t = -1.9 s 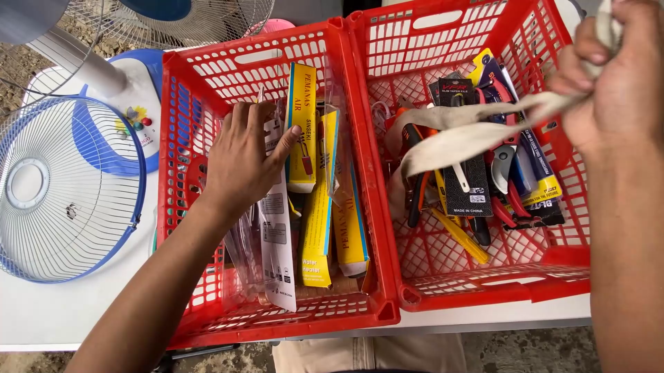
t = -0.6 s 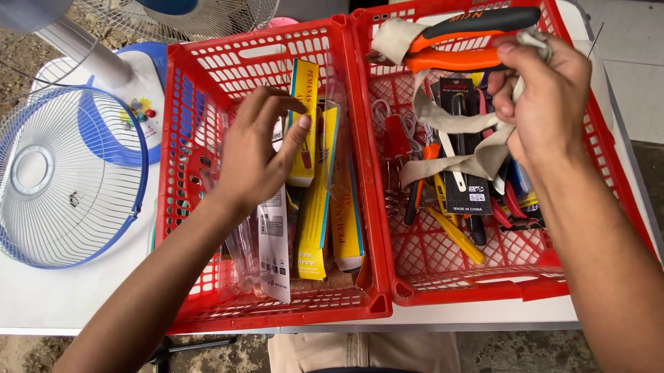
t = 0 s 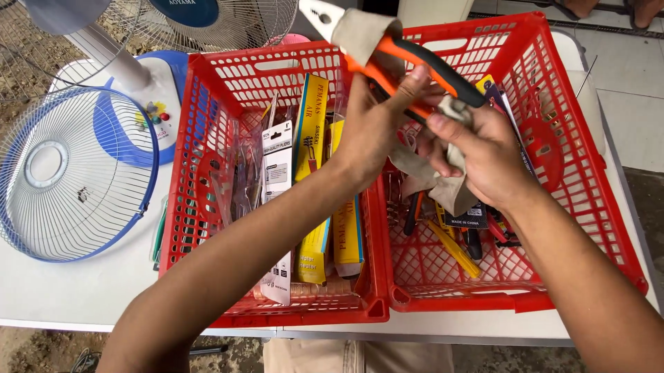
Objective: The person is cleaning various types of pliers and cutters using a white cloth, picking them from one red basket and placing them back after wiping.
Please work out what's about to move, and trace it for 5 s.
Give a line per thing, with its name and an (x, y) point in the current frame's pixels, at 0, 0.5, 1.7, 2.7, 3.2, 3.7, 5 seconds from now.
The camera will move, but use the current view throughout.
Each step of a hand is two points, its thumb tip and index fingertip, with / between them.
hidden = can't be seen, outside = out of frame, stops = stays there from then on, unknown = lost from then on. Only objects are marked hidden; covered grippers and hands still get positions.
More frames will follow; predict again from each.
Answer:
orange and black combination pliers: (386, 60) (321, 92) (317, 128) (335, 147) (343, 157) (335, 146) (332, 171)
white cloth: (441, 155) (439, 180) (375, 117) stops
white toothbrush: hidden hidden (427, 163) (452, 76) (450, 112) (417, 99) (368, 158)
left hand: (430, 76)/(417, 86) (327, 100)/(328, 107) (328, 137)/(282, 158) (333, 159)/(323, 140) (342, 163)/(321, 141) (336, 151)/(313, 131) (331, 167)/(308, 185)
right hand: (435, 125)/(416, 106) (453, 119)/(481, 90) (434, 178)/(443, 173) (484, 105)/(472, 84) (491, 138)/(477, 112) (465, 119)/(460, 94) (416, 174)/(408, 155)

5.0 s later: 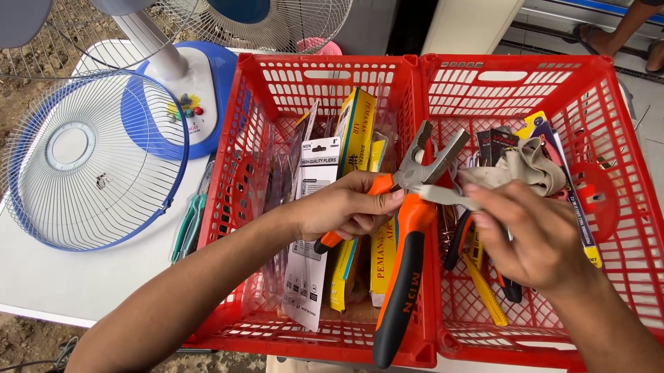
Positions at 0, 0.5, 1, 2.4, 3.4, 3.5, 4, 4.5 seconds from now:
orange and black combination pliers: (400, 202) (401, 199) (403, 205) (389, 196) (388, 200) (394, 200) (402, 183) (403, 199)
white toothbrush: (456, 199) (452, 201) (449, 208) (462, 184) (443, 189) (498, 153) (520, 160) (537, 162)
left hand: (402, 199)/(370, 213) (401, 240)/(421, 213) (404, 245)/(411, 223) (391, 228)/(400, 210) (391, 238)/(382, 222) (401, 238)/(396, 224) (389, 198)/(406, 187) (404, 205)/(372, 191)
right hand: (479, 212)/(475, 192) (467, 218)/(462, 195) (464, 229)/(458, 202) (470, 200)/(472, 177) (458, 198)/(456, 174) (511, 176)/(512, 143) (533, 179)/(528, 150) (548, 175)/(552, 145)

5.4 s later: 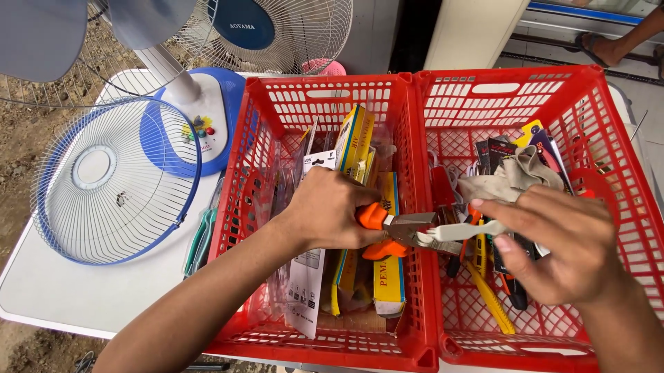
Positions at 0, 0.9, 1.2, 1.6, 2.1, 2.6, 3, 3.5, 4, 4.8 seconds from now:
orange and black combination pliers: (386, 228) (383, 248) (380, 240) (397, 229) (395, 233) (406, 219) (410, 221) (370, 139) (348, 137) (385, 199)
white toothbrush: (477, 229) (459, 190) (458, 193) (506, 218) (477, 212) (551, 155) (504, 187) (611, 178) (431, 133) (454, 143)
left hand: (395, 233)/(364, 222) (388, 258)/(348, 242) (385, 241)/(351, 232) (404, 231)/(350, 230) (400, 233)/(353, 240) (419, 227)/(368, 226) (433, 239)/(386, 224) (369, 158)/(390, 136) (333, 138)/(365, 153) (392, 217)/(378, 211)
right hand: (499, 235)/(483, 210) (478, 211)/(473, 180) (480, 202)/(468, 182) (534, 231)/(521, 192) (497, 213)/(493, 194) (566, 176)/(561, 153) (518, 225)/(499, 172) (554, 194)/(542, 193) (442, 154)/(428, 139) (472, 164)/(467, 140)

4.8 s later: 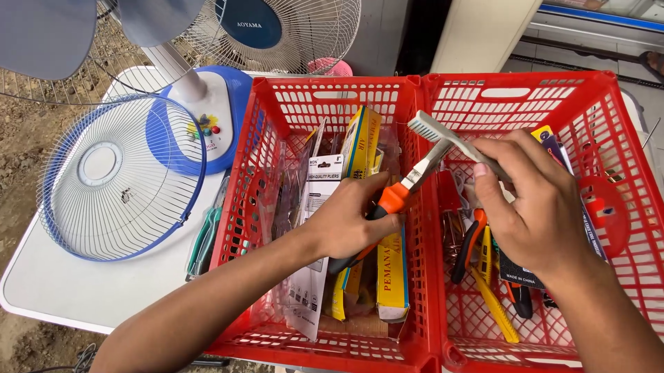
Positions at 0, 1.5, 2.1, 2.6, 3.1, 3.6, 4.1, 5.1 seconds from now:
orange and black combination pliers: (390, 201) (394, 200) (368, 172) (370, 172) (364, 168) stops
white toothbrush: (462, 146) (529, 126) (439, 155) (439, 155) (446, 157) (444, 168) (425, 174) (577, 91)
left hand: (396, 219)/(383, 213) (405, 228)/(394, 209) (393, 182)/(380, 178) (395, 187)/(384, 179) (388, 181)/(375, 177) (378, 189)/(368, 169) (374, 190)/(358, 155) (370, 189)/(359, 154)
right hand: (480, 167)/(475, 143) (471, 156)/(490, 159) (452, 175)/(452, 143) (455, 175)/(455, 143) (464, 180)/(465, 149) (466, 189)/(461, 157) (446, 192)/(434, 158) (575, 114)/(579, 96)

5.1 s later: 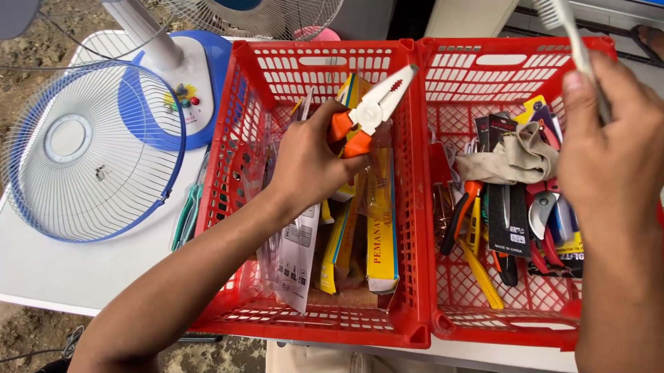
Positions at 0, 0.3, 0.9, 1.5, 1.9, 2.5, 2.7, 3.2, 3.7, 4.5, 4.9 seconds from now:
orange and black combination pliers: (354, 132) (350, 133) (333, 117) (334, 114) (349, 125) (374, 143) (374, 145) (381, 161) (394, 158) (388, 148) (388, 156)
white cloth: (510, 159) (510, 159) (510, 159) (510, 159) (502, 157) (483, 126) (454, 130) (435, 130) (429, 142) (393, 133) (398, 134)
white toothbrush: (579, 52) (526, 112) (465, 126) (455, 125) (435, 138) hidden hidden hidden hidden hidden hidden
left hand: (361, 160)/(349, 122) (363, 158)/(348, 112) (360, 133)/(341, 114) (360, 133)/(343, 110) (366, 152)/(350, 120) (369, 162)/(378, 131) (368, 157)/(372, 128) (380, 165)/(365, 136) (398, 172)/(389, 143) (395, 173)/(388, 131) (394, 182)/(387, 139)
right hand: (576, 76)/(580, 58) (530, 128)/(541, 114) (466, 132)/(460, 124) (467, 142)/(450, 134) (478, 175)/(477, 158) (504, 107)/(501, 106) (465, 126)/(465, 121) (431, 159)/(439, 123) (433, 149)/(428, 126) (411, 150)/(409, 141) (425, 141)/(423, 130)

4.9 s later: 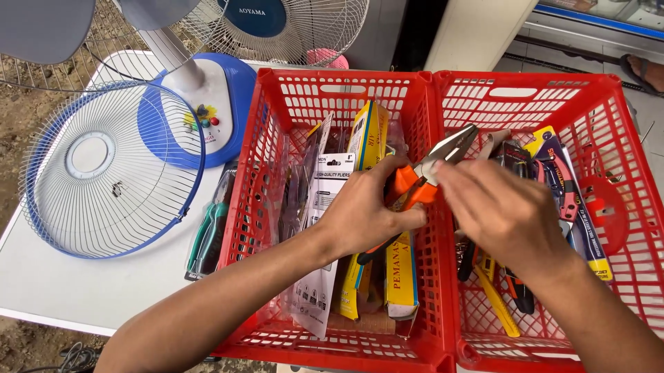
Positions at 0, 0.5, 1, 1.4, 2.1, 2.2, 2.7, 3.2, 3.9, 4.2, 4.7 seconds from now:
orange and black combination pliers: (413, 186) (414, 192) (419, 194) (414, 182) (411, 182) (411, 182) (411, 184) (412, 185) (417, 197) (418, 201) (417, 203)
white cloth: (434, 171) (429, 182) (454, 164) (434, 170) (454, 150) (453, 155) (453, 158) (456, 166) (437, 183) (431, 190) (433, 194)
left hand: (420, 213)/(410, 169) (419, 221)/(410, 198) (422, 223)/(418, 181) (418, 211)/(409, 167) (418, 205)/(407, 177) (419, 206)/(411, 179) (416, 208)/(404, 193) (420, 207)/(413, 177) (429, 225)/(414, 194) (434, 231)/(415, 202) (428, 232)/(414, 184)
right hand: (448, 172)/(447, 163) (435, 188)/(433, 182) (454, 160)/(461, 157) (440, 159)/(447, 156) (454, 142)/(461, 140) (457, 149)/(461, 149) (461, 149)/(467, 148) (452, 162)/(463, 155) (435, 180)/(442, 178) (428, 190)/(436, 188) (438, 188)/(444, 192)

